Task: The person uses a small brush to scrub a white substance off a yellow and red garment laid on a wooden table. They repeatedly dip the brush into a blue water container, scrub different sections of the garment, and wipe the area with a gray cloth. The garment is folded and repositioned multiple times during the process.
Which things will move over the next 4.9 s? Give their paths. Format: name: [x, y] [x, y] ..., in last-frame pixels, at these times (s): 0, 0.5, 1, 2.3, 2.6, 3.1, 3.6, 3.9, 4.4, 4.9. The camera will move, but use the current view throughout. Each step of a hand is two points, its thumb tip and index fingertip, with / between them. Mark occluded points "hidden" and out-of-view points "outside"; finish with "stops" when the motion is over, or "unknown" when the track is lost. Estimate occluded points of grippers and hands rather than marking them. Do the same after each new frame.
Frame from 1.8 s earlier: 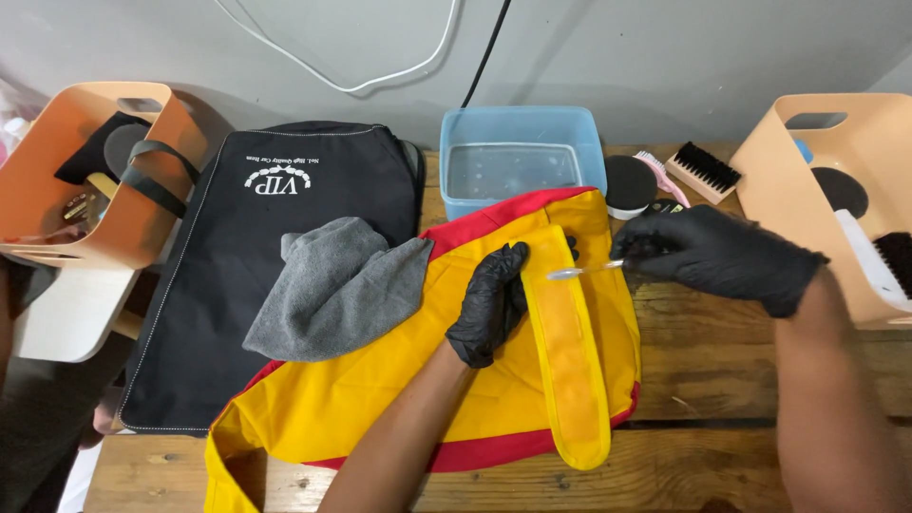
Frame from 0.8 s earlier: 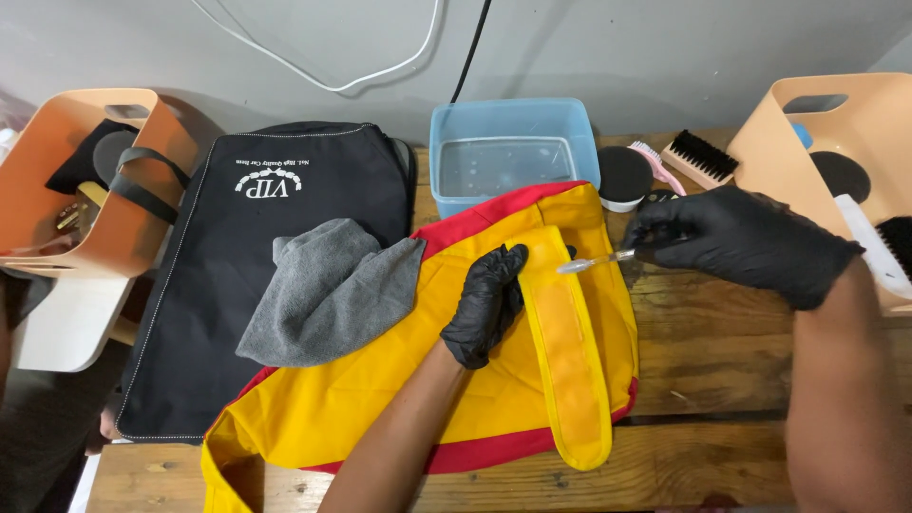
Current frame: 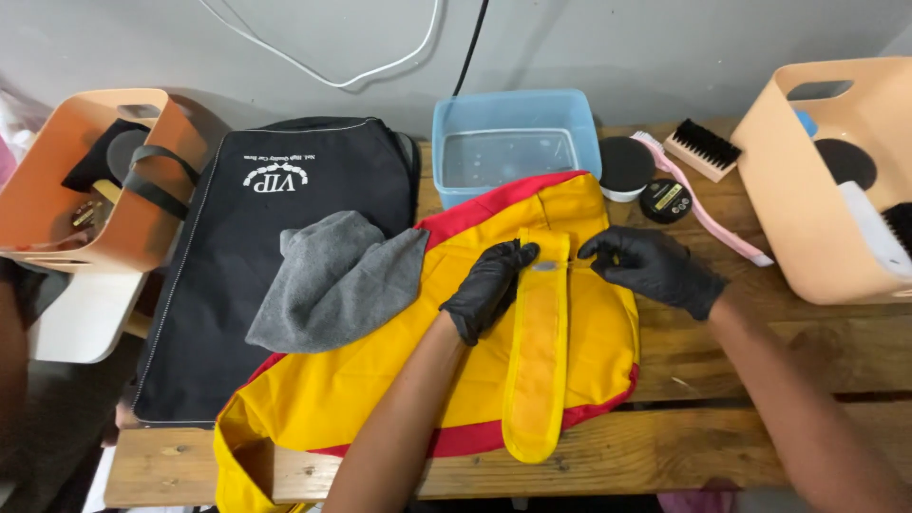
small clear toothbrush: [576, 264] [566, 271] [581, 270] [574, 254] [574, 255] [587, 246] [560, 390] [624, 321] [738, 199] [567, 122]
yellow and red garment with strap: [502, 342] [501, 339] [498, 340] [502, 344] [502, 345] [504, 342] [509, 342] [513, 348] [517, 355] [512, 362]
left hand: [570, 241]/[548, 240] [553, 230]/[546, 227] [557, 231]/[545, 225] [546, 232]/[538, 233] [548, 233]/[540, 235] [546, 234]/[536, 235] [565, 227]/[539, 219] [557, 263]/[543, 226] [600, 305]/[581, 295] [604, 283]/[598, 245]
right hand: [589, 271]/[581, 245] [583, 282]/[572, 262] [602, 283]/[591, 261] [594, 267]/[589, 246] [592, 274]/[584, 249] [604, 262]/[593, 240] [523, 346]/[558, 346] [632, 312]/[594, 294] [616, 233]/[620, 248] [583, 127]/[579, 111]

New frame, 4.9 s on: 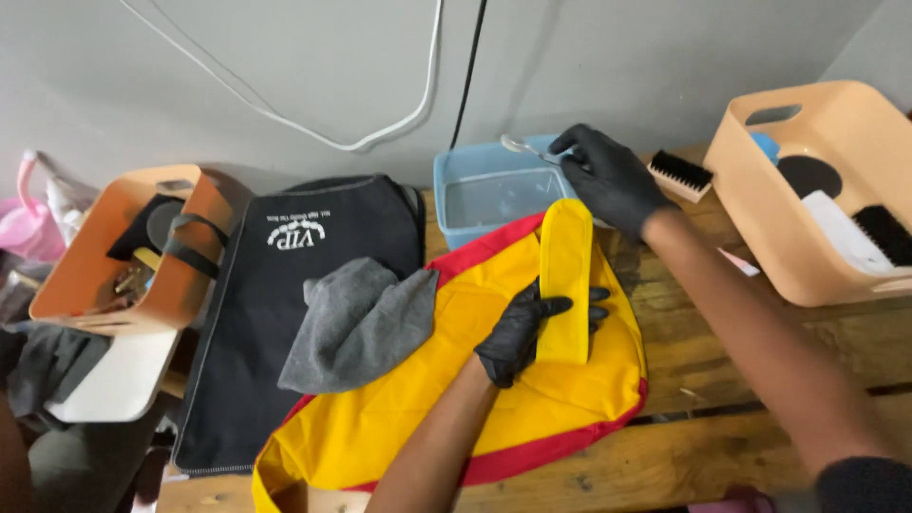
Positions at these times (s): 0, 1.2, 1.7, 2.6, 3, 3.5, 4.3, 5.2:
small clear toothbrush: [547, 155] [561, 216] [569, 226] [562, 228] [568, 220] [573, 237] [561, 267] [564, 265]
yellow and red garment with strap: [519, 382] [500, 365] [510, 367] [510, 366] [511, 368] [508, 372] [504, 365] [513, 367]
left hand: [596, 298]/[588, 263] [537, 249]/[532, 235] [546, 265]/[538, 235] [511, 243]/[533, 240] [537, 260]/[538, 240] [534, 260]/[532, 252] [521, 244]/[534, 241] [502, 232]/[565, 257]
right hand: [562, 159]/[557, 145] [575, 223]/[570, 205] [577, 225]/[570, 206] [578, 241]/[574, 223] [578, 235]/[572, 216] [587, 243]/[573, 220] [573, 268]/[562, 249] [576, 274]/[567, 260]

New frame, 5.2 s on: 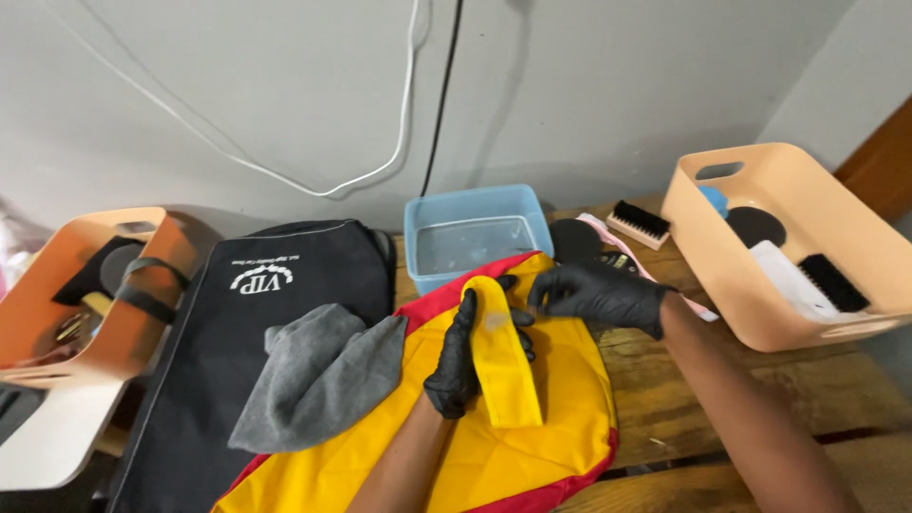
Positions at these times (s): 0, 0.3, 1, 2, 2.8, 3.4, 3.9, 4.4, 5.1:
small clear toothbrush: [529, 312] [523, 286] [527, 294] [517, 287] [523, 288] [531, 307] [523, 300] [522, 295] [510, 281]
left hand: [467, 280]/[528, 305] [460, 286]/[534, 314] [470, 275]/[517, 273] [484, 287]/[506, 288] [473, 286]/[519, 292] [493, 295]/[515, 296] [482, 277]/[515, 278] [462, 279]/[507, 281] [496, 295]/[504, 288]
right hand: [540, 321]/[531, 307] [538, 304]/[528, 291] [540, 311]/[533, 292] [534, 306]/[522, 289] [540, 297]/[530, 283] [545, 310]/[534, 291] [535, 307]/[525, 289] [540, 305]/[530, 287] [532, 306]/[525, 278]

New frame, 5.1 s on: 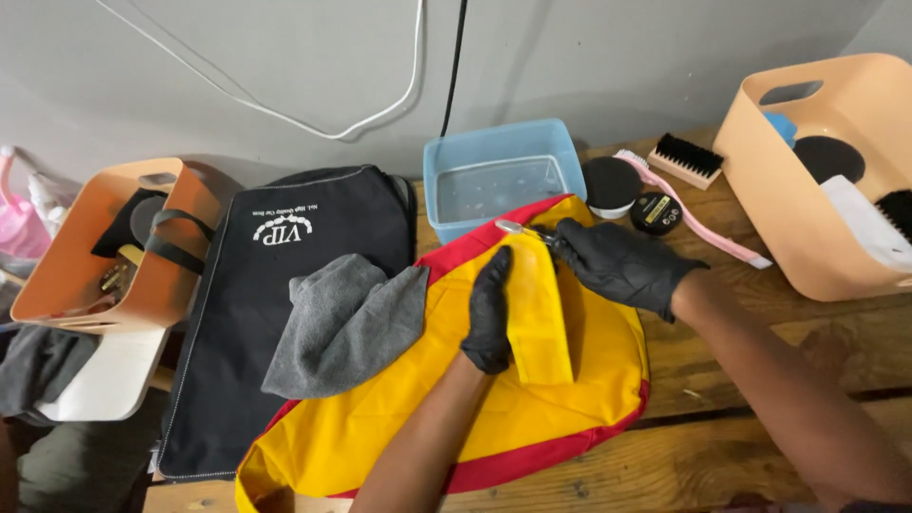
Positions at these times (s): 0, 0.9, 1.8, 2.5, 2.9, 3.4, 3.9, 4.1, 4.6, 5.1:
small clear toothbrush: [539, 235] [552, 202] [595, 276] [569, 262] [582, 287] [586, 279] [585, 304] [570, 255] [561, 277] [569, 310]
left hand: [522, 252]/[531, 244] [523, 246]/[542, 240] [499, 248]/[563, 243] [486, 249]/[568, 250] [500, 251]/[574, 252] [505, 249]/[569, 244] [513, 251]/[570, 251] [504, 252]/[571, 248] [494, 241]/[551, 234] [519, 244]/[552, 245]
right hand: [562, 263]/[555, 232] [567, 214]/[558, 183] [619, 265]/[600, 261] [588, 282]/[572, 259] [604, 278]/[593, 277] [606, 268]/[596, 267] [602, 291]/[602, 288] [593, 260]/[587, 263] [565, 291]/[556, 271] [561, 288]/[555, 269]

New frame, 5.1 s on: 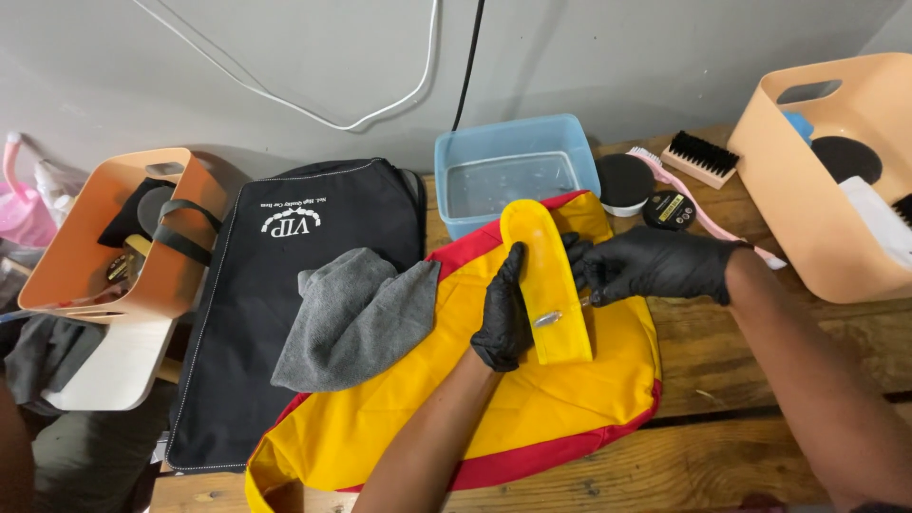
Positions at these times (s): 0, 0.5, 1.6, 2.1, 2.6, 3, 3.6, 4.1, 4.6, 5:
small clear toothbrush: [576, 306] [568, 264] [567, 292] [564, 290] [572, 283] [591, 253] [568, 262] [567, 163] [543, 174] [590, 196]
left hand: [525, 239]/[558, 240] [502, 242]/[550, 232] [511, 247]/[549, 236] [518, 239]/[541, 240] [523, 238]/[544, 242] [525, 247]/[548, 240] [526, 239]/[542, 244] [593, 304]/[567, 254] [611, 277]/[599, 294] [553, 265]/[572, 261]
right hand: [568, 284]/[562, 265] [586, 284]/[580, 264] [582, 279]/[580, 276] [581, 289]/[577, 273] [586, 286]/[590, 265] [612, 256]/[618, 252] [581, 279]/[588, 260] [578, 183]/[590, 163] [546, 162]/[555, 158] [612, 198]/[619, 204]

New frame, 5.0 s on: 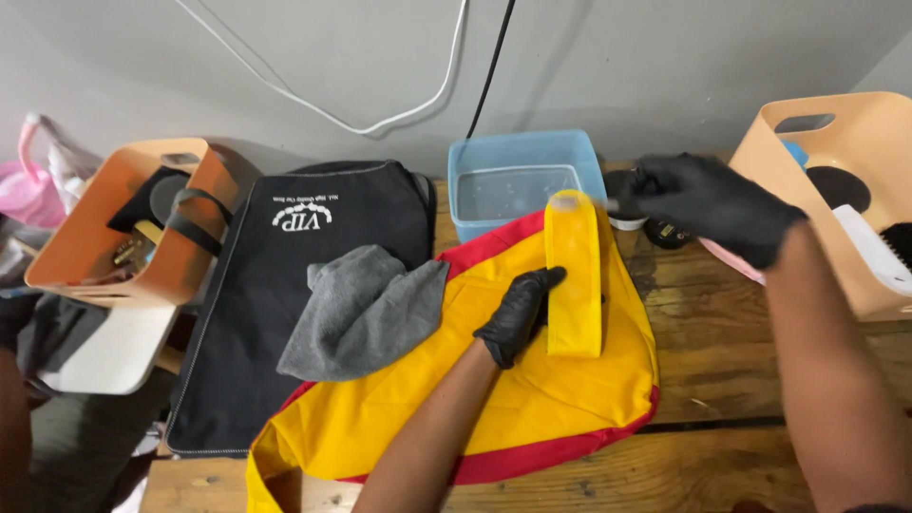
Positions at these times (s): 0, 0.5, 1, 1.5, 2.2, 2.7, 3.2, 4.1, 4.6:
small clear toothbrush: [601, 202] [603, 285] [607, 292] [593, 295] [612, 298] [613, 294] [611, 273] [533, 182] [590, 147]
left hand: [560, 267]/[578, 266] [529, 253]/[554, 245] [529, 255]/[554, 249] [535, 259]/[555, 250] [535, 257]/[550, 252] [534, 257]/[552, 251] [529, 255]/[545, 249] [613, 287]/[591, 277] [588, 269]/[590, 271]
right hand: [622, 205]/[628, 212] [628, 275]/[620, 277] [632, 279]/[622, 281] [614, 292]/[619, 292] [630, 284]/[638, 289] [631, 287]/[622, 289] [640, 274]/[629, 276] [539, 177]/[542, 171] [591, 153]/[596, 150]

